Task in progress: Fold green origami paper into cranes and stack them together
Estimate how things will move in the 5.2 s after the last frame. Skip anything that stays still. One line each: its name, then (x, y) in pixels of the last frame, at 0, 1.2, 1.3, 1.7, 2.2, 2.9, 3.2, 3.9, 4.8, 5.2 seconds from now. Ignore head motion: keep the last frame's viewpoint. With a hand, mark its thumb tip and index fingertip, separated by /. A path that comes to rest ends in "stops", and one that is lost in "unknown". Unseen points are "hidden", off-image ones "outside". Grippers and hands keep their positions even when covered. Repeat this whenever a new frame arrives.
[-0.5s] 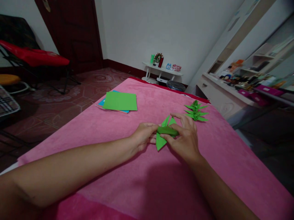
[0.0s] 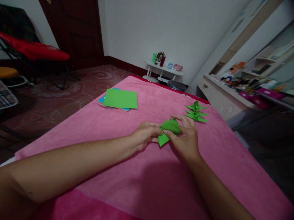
partly folded green paper crane: (168, 131) (167, 133) (166, 132) (167, 133) (163, 129) (162, 125) (161, 123) (159, 126) stops
left hand: (163, 133)/(167, 130) (164, 131)/(166, 130) (162, 131)/(165, 131) (168, 129)/(168, 130) (160, 127)/(165, 127) (161, 128)/(163, 125) (162, 127)/(165, 124) (165, 130)/(160, 123) stops
right hand: (166, 129)/(167, 127) (165, 129)/(164, 128) (165, 129)/(164, 129) (166, 132)/(163, 131) (171, 130)/(168, 129) (171, 130)/(169, 121) (174, 125)/(172, 125) (168, 129)/(168, 128) (168, 128)/(167, 129) (167, 128)/(167, 130)

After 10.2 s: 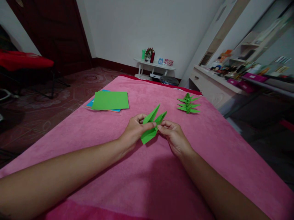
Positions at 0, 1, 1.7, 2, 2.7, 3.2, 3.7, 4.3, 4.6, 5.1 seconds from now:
left hand: (157, 124)/(152, 122) (159, 123)/(156, 121) (156, 127)/(147, 125) (155, 128)/(147, 125) (156, 125)/(150, 123) (158, 127)/(152, 123) (157, 124)/(153, 120) (158, 125)/(152, 121) (156, 126)/(151, 121) (156, 126)/(150, 122)
right hand: (157, 126)/(159, 128) (162, 121)/(161, 126) (155, 126)/(154, 127) (154, 127)/(152, 127) (156, 126)/(156, 128) (157, 126)/(158, 126) (157, 124)/(160, 124) (158, 124)/(158, 124) (156, 125)/(157, 125) (155, 125)/(157, 126)

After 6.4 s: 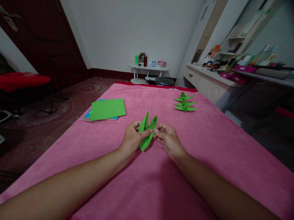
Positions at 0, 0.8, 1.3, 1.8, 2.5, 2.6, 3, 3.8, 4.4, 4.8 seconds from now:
partly folded green paper crane: (147, 133) (148, 133) (150, 133) (150, 130) (152, 132) (152, 132) (150, 130) (149, 130) (149, 130) (151, 128)
left hand: (155, 130)/(148, 127) (157, 135)/(152, 129) (159, 136)/(153, 131) (155, 136)/(150, 131) (152, 135)/(148, 132) (150, 134)/(148, 131) (148, 134)/(145, 131) (147, 134)/(144, 132) (147, 134)/(147, 131) (145, 124)/(146, 119)
right hand: (154, 129)/(156, 130) (157, 128)/(156, 125) (162, 126)/(158, 122) (165, 127)/(160, 127) (162, 131)/(160, 132) (162, 131)/(160, 132) (160, 133)/(157, 133) (160, 132)/(159, 129) (155, 134)/(153, 132) (158, 131)/(155, 129)

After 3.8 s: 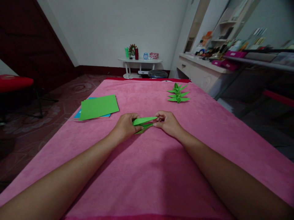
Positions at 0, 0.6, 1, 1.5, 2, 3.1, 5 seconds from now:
left hand: (141, 128)/(138, 127) (141, 128)/(141, 125) (138, 118)/(139, 113) (143, 128)/(144, 128) (142, 127)/(141, 131) (142, 129)/(141, 132) (142, 129)/(140, 127)
right hand: (154, 125)/(153, 121) (149, 127)/(147, 126) (152, 124)/(149, 122) (150, 125)/(148, 126) (149, 125)/(150, 128) (150, 127)/(152, 131) unknown

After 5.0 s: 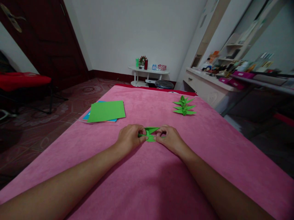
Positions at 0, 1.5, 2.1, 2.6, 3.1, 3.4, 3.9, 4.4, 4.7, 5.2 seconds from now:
partly folded green paper crane: (151, 134) (154, 122) (149, 123) (150, 125) (151, 125) (151, 124) (149, 125) (145, 134) (149, 141) (149, 146)
left hand: (146, 138)/(144, 135) (148, 129)/(148, 128) (149, 125)/(146, 130) (149, 127)/(146, 134) (151, 126)/(147, 133) (150, 126)/(147, 133) (148, 123)/(147, 130) (148, 123)/(146, 132) (154, 132)/(151, 141) (154, 135)/(153, 143)

